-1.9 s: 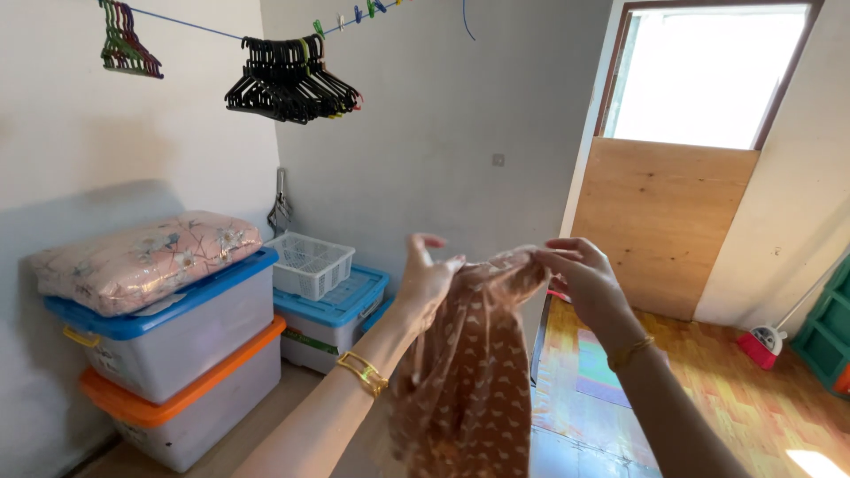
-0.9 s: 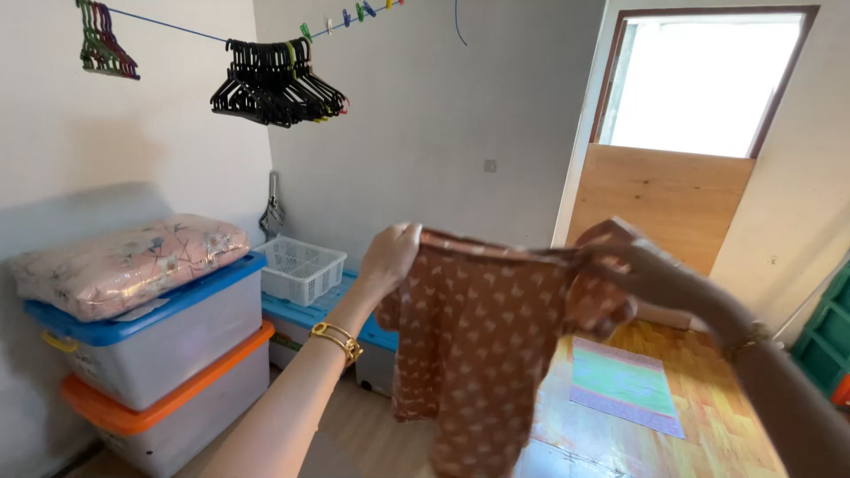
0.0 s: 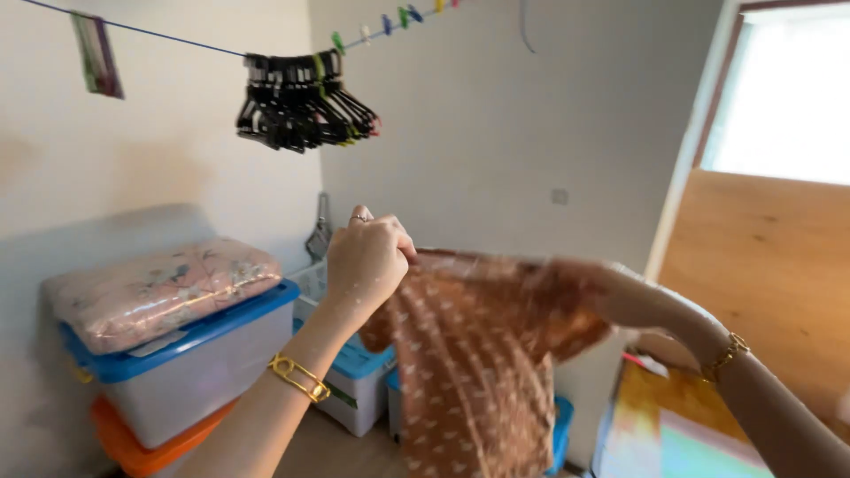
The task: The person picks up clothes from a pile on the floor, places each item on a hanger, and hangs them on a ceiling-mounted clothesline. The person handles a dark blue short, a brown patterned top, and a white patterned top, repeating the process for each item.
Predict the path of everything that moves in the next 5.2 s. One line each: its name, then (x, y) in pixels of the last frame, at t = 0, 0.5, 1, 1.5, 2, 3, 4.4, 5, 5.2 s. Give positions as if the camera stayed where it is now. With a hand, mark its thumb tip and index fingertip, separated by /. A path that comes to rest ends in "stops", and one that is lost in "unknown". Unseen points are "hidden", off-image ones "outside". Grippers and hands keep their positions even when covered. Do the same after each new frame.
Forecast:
brown duck-patterned top: (475, 361) (378, 308) (248, 305) (160, 288) (156, 288) (406, 274) (506, 307) (521, 312) (530, 313)
black plastic hanger: hidden hidden hidden (236, 108) (233, 111) (494, 249) (522, 217) (499, 234) (511, 225)
left hand: (386, 252)/(406, 268) (310, 231)/(315, 228) (238, 244)/(231, 250) (127, 282)/(134, 270) (122, 269)/(133, 263) (401, 193)/(426, 183) (474, 192)/(457, 216) (446, 224)/(435, 238) (461, 220)/(455, 229)
right hand: (569, 282)/(537, 279) (455, 249)/(436, 243) (324, 164)/(322, 170) (218, 127)/(219, 107) (250, 120)/(242, 117) (558, 307)/(546, 290) (587, 339)/(574, 307) (639, 249)/(628, 218) (602, 254)/(592, 245)

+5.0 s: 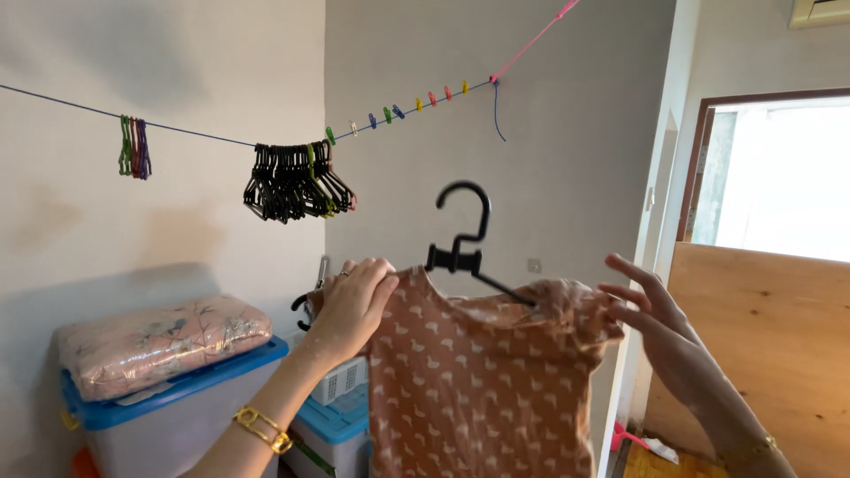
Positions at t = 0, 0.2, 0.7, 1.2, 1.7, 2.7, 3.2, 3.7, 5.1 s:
brown duck-patterned top: (478, 385) (490, 387) (484, 397) (488, 380) (505, 374) (548, 360) (754, 450) hidden hidden
black plastic hanger: (452, 292) (467, 282) (476, 304) (459, 279) (468, 269) (556, 245) (768, 288) hidden hidden
left hand: (392, 281)/(384, 297) (411, 276)/(406, 287) (422, 292)/(416, 299) (405, 279)/(400, 288) (418, 273)/(416, 277) (480, 247)/(463, 263) (630, 279)/(616, 295) outside unknown
right hand: (612, 311)/(599, 275) (572, 316)/(563, 306) (588, 333)/(580, 332) (635, 312)/(619, 307) (603, 272)/(587, 263) (690, 282)/(680, 295) outside unknown

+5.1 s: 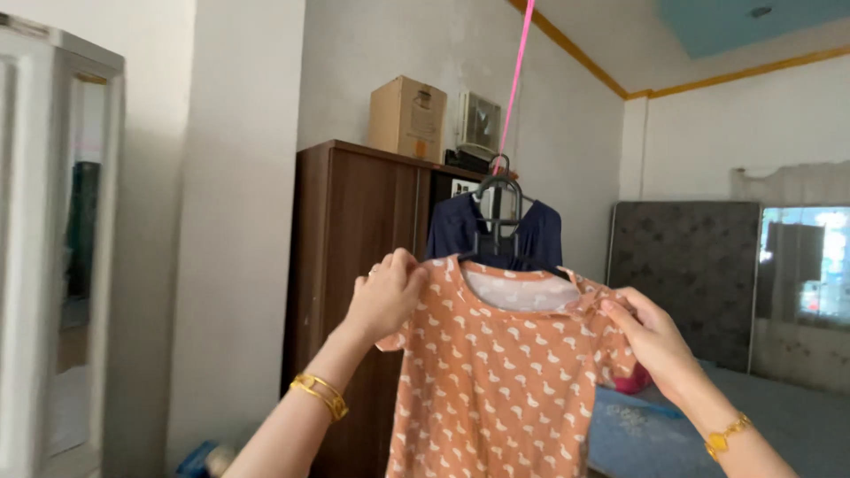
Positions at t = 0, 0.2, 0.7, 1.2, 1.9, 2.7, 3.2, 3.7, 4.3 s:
brown duck-patterned top: (498, 374) (533, 354) (545, 314) (568, 265) (557, 250) (536, 250) (508, 247) (489, 247) (480, 255)
black plastic hanger: (497, 268) (534, 261) (561, 231) (583, 182) (577, 172) (555, 177) (540, 179) (528, 180) (503, 187)
left hand: (424, 274)/(413, 278) (445, 266)/(440, 274) (494, 218)/(484, 222) (518, 168)/(507, 169) (513, 151)/(503, 154) (490, 157)/(483, 168) (485, 144)/(476, 148) (472, 142)/(465, 143) (446, 159)/(445, 167)
right hand: (606, 306)/(603, 320) (634, 292)/(636, 312) (653, 276)/(646, 285) (666, 226)/(663, 233) (648, 219)/(645, 224) (627, 219)/(622, 218) (593, 236)/(594, 234) (573, 237)/(580, 233) (552, 246)/(556, 237)

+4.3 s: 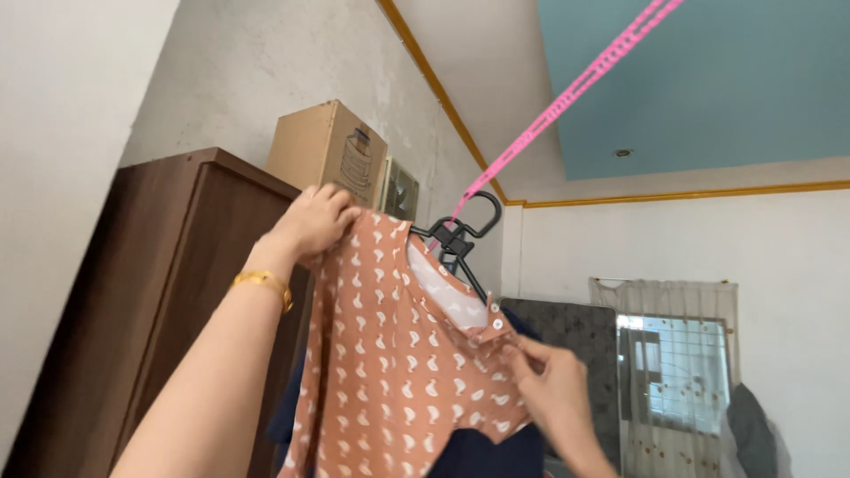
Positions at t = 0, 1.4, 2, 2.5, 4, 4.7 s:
brown duck-patterned top: (398, 361) (445, 380) (486, 396) (487, 421) (419, 374) (419, 374)
black plastic hanger: (438, 258) (463, 274) (483, 292) (492, 300) (433, 280) hidden
left hand: (356, 209)/(351, 219) (373, 266)/(367, 282) (385, 306)/(376, 330) (396, 320)/(399, 312) outside outside
right hand: (510, 353)/(511, 338) (554, 330)/(549, 312) (584, 315)/(582, 327) (594, 332)/(595, 327) outside outside

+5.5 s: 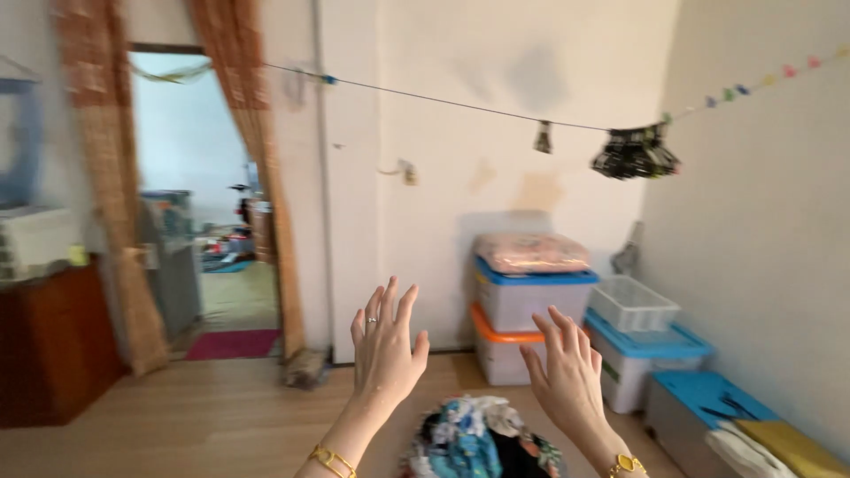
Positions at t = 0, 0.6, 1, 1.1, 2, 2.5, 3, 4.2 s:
white top with yellow print and blue trim: (475, 409) (475, 409) (475, 409) (475, 409) (475, 409) (498, 415) (544, 323) (669, 233)
left hand: (418, 335)/(413, 291) (524, 310)/(521, 283) (510, 365)/(507, 345) (499, 379)/(496, 365) (474, 447)/(474, 444) (488, 440)/(485, 429) (525, 326)/(525, 324) (663, 280)/(657, 281)
right hand: (523, 351)/(533, 321) (603, 323)/(610, 307) (589, 365)/(593, 354) (576, 374)/(580, 367) (488, 468)/(486, 467) (512, 409)/(511, 409) (574, 294)/(573, 290) (709, 176)/(707, 169)

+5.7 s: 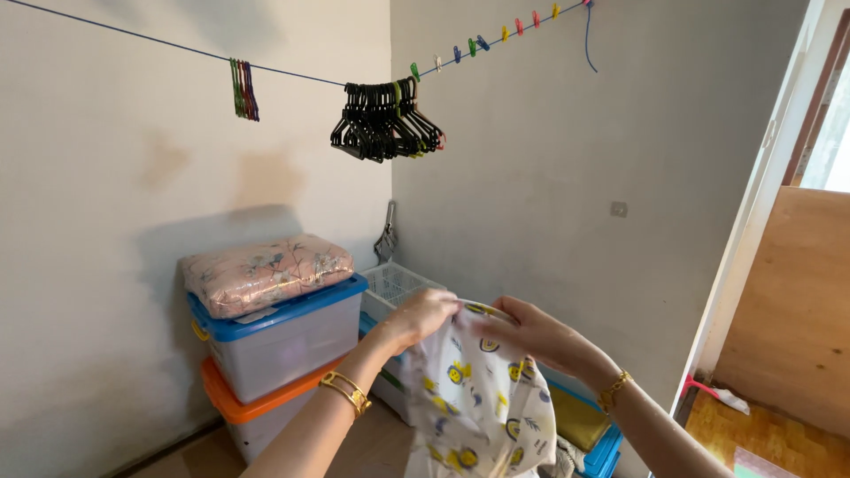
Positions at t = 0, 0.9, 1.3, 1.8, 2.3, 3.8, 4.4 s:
white top with yellow print and blue trim: (481, 396) (452, 418) (458, 388) (461, 391) (499, 331) (515, 348) (425, 392)
left hand: (464, 313)/(466, 329) (398, 367)/(396, 374) (425, 370)/(416, 357) (421, 330)/(422, 333) (403, 325)/(413, 315) (462, 301)/(509, 343) (433, 315)/(442, 278)
right hand: (478, 339)/(487, 330) (492, 357)/(483, 370) (511, 364)/(510, 366) (474, 396)/(452, 390) (586, 395)/(559, 374) (539, 278)/(519, 290) (528, 376)/(528, 377)

